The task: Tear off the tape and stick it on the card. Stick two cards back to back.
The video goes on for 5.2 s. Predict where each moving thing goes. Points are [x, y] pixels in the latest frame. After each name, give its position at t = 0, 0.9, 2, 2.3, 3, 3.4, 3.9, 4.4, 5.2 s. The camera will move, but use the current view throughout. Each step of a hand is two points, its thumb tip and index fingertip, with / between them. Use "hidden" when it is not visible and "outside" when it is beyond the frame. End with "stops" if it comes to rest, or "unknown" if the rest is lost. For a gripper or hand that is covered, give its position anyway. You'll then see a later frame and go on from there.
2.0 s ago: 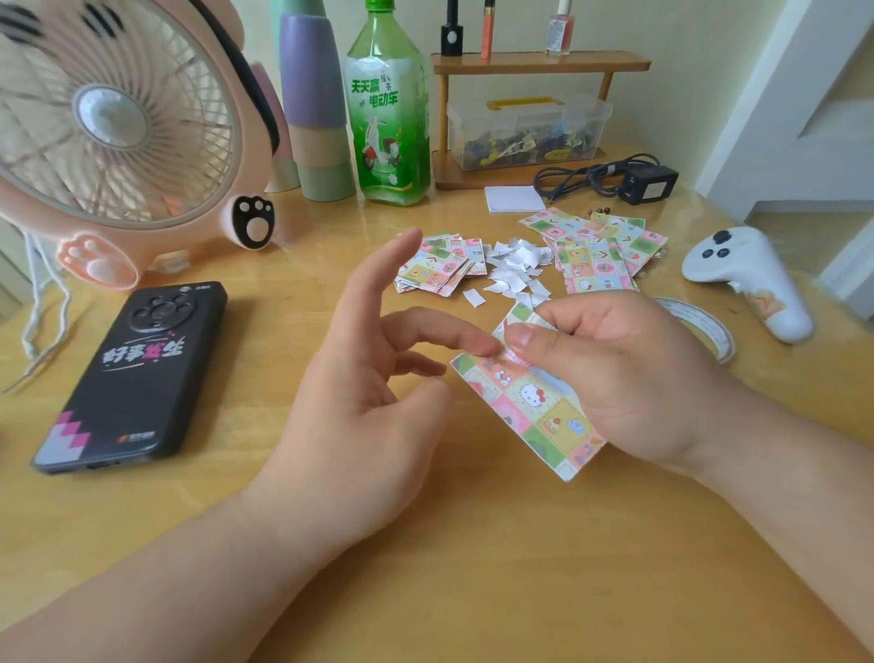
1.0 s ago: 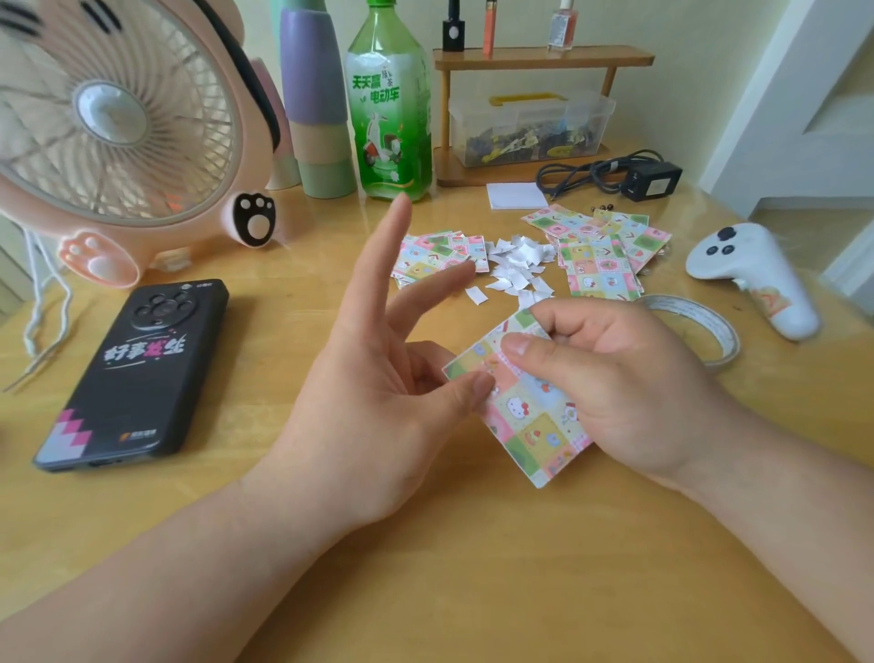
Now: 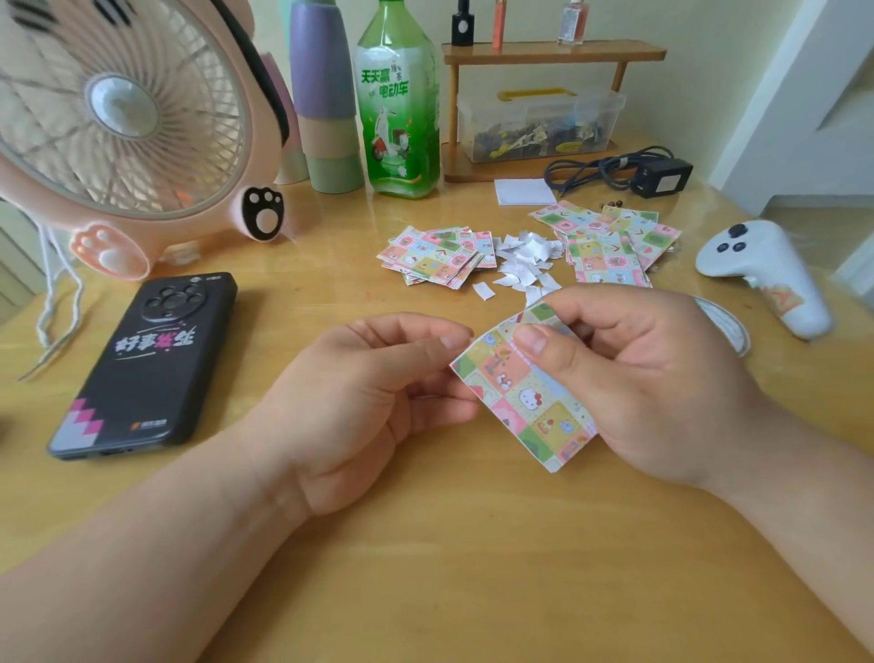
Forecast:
patterned cartoon card: [526, 388] [535, 401] [544, 394] [551, 379] [548, 417] [649, 355] [614, 401] [610, 400] [528, 414]
left hand: [465, 350]/[474, 350] [477, 357]/[477, 377] [479, 353]/[484, 366] [487, 342]/[501, 359] [452, 343]/[423, 312] [433, 290]/[418, 325] [506, 384]/[515, 374] [574, 462]/[590, 384] [565, 472]/[553, 436]
right hand: [527, 328]/[517, 363] [512, 342]/[541, 380] [513, 347]/[524, 380] [519, 343]/[516, 359] [501, 398]/[503, 379] [646, 288]/[622, 299] [641, 306]/[611, 315] [595, 430]/[523, 391] [560, 387]/[551, 382]

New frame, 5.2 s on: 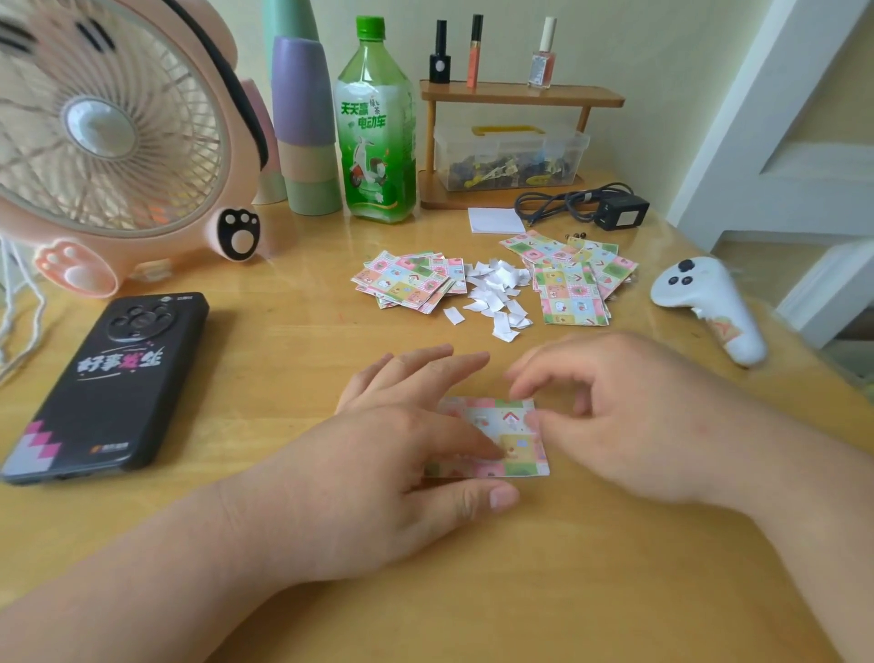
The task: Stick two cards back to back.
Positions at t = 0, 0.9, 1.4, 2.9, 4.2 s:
white double-sided tape roll: hidden [479, 376] [484, 411] [459, 402] [624, 419]
left hand: [518, 493]/[513, 458] [474, 391]/[465, 346] [453, 375]/[447, 356] [443, 357]/[448, 337] [437, 376]/[442, 358]
right hand: [521, 411]/[513, 406] [476, 405]/[470, 306] [481, 376]/[473, 373] [438, 366]/[449, 388] [543, 364]/[578, 364]

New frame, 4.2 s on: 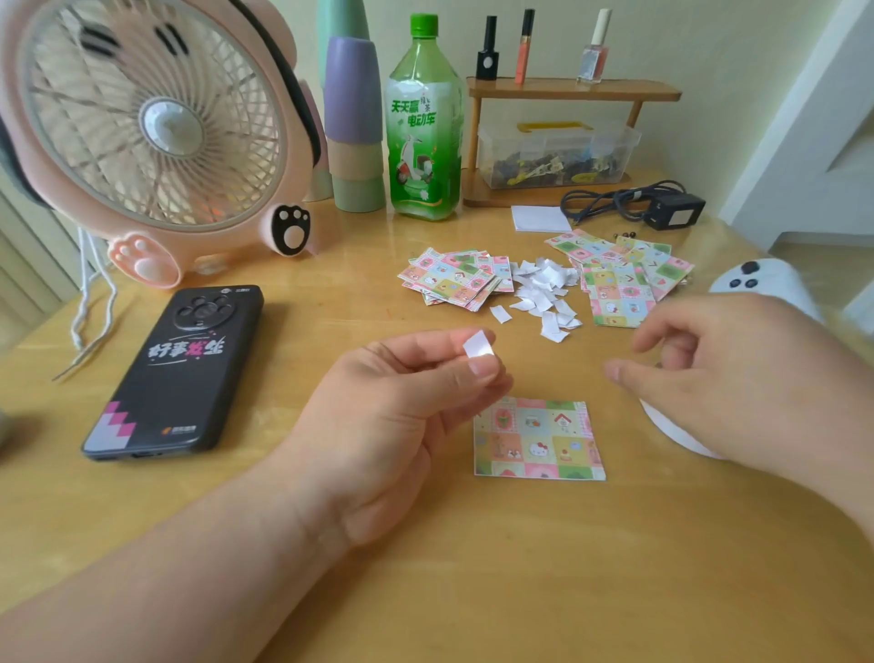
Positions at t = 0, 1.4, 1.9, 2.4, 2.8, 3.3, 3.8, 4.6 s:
small piece of tape: [478, 344] [561, 340] [561, 338] [554, 347] [530, 344] [466, 341] [468, 345] hidden
white tape backing scrap: hidden hidden hidden hidden [548, 354] [582, 319] [553, 342] [554, 343]
left hand: [501, 374]/[504, 355] [433, 306]/[560, 331] unknown
right hand: [601, 366]/[638, 367] [535, 350]/[542, 380] [560, 356]/[536, 375] [546, 350]/[539, 375] [568, 361]/[564, 390] [590, 324]/[594, 329] [562, 327]/[570, 341] [520, 409]/[505, 433]

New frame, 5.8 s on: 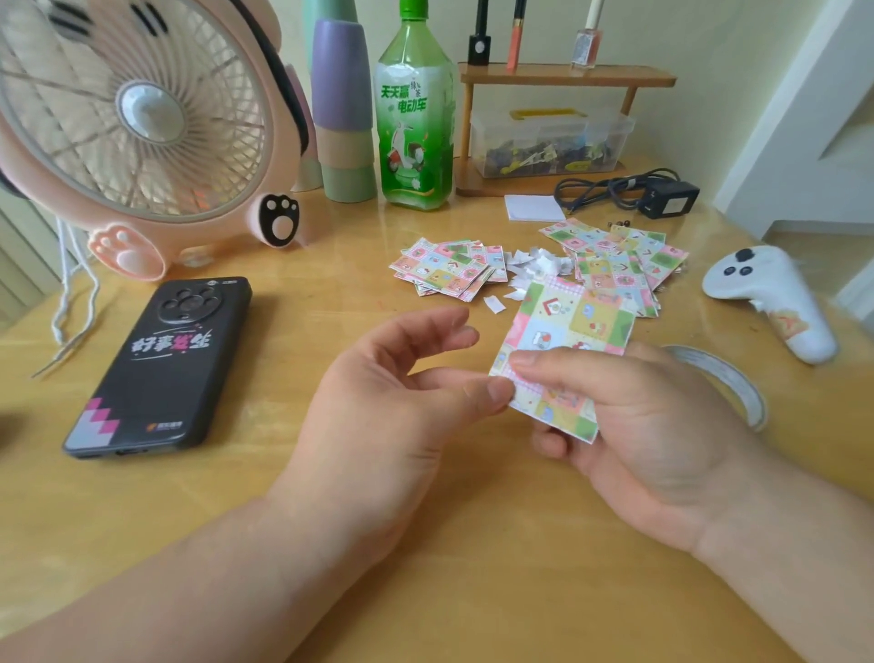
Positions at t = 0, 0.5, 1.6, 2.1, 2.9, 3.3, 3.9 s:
patterned cartoon card: [563, 353] [567, 357] [573, 348] [550, 362] [540, 399] [544, 396] [547, 377]
left hand: [510, 404]/[470, 316] [496, 400]/[520, 314] [521, 384]/[536, 352] [519, 386]/[528, 386] [489, 370]/[495, 359] [519, 397]/[499, 362] [486, 398]/[426, 265]
right hand: [506, 372]/[506, 355] [512, 367]/[504, 351] [534, 362]/[511, 384] [529, 344]/[507, 398] [528, 383]/[519, 346] [513, 385]/[502, 391] [529, 372]/[615, 392]

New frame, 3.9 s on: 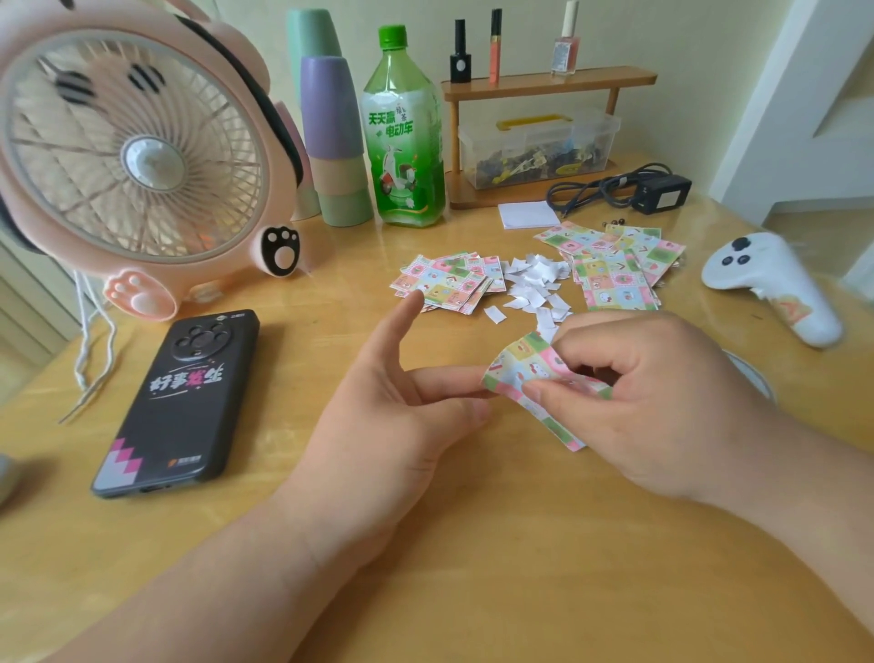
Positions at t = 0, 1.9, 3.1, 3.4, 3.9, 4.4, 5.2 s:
patterned cartoon card: [544, 387] hidden [545, 438] stops
white double-sided tape roll: [740, 377] [740, 377] [740, 377] [740, 377] [580, 374] [544, 406] [555, 429]

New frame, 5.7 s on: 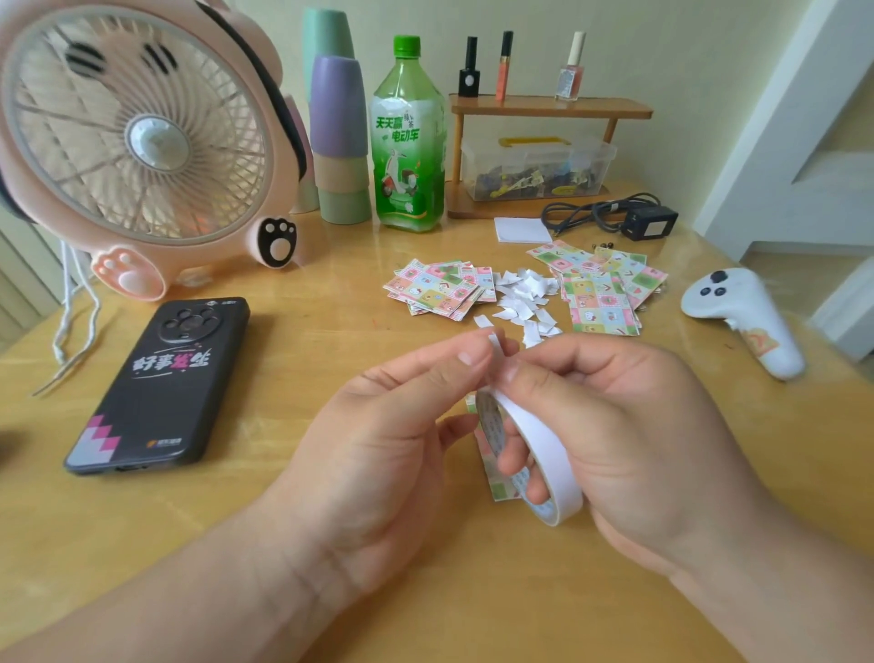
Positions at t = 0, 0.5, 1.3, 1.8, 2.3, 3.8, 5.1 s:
patterned cartoon card: [494, 458] [494, 458] [494, 458] [494, 458] [494, 458] [545, 449] [558, 502]
white double-sided tape roll: [530, 437] [511, 444] [519, 463] hidden hidden hidden hidden
left hand: [481, 358]/[510, 358] [486, 352]/[483, 347] [490, 365]/[489, 346] unknown
right hand: [487, 370]/[494, 395] [471, 379]/[463, 387] [481, 379]/[498, 407] unknown

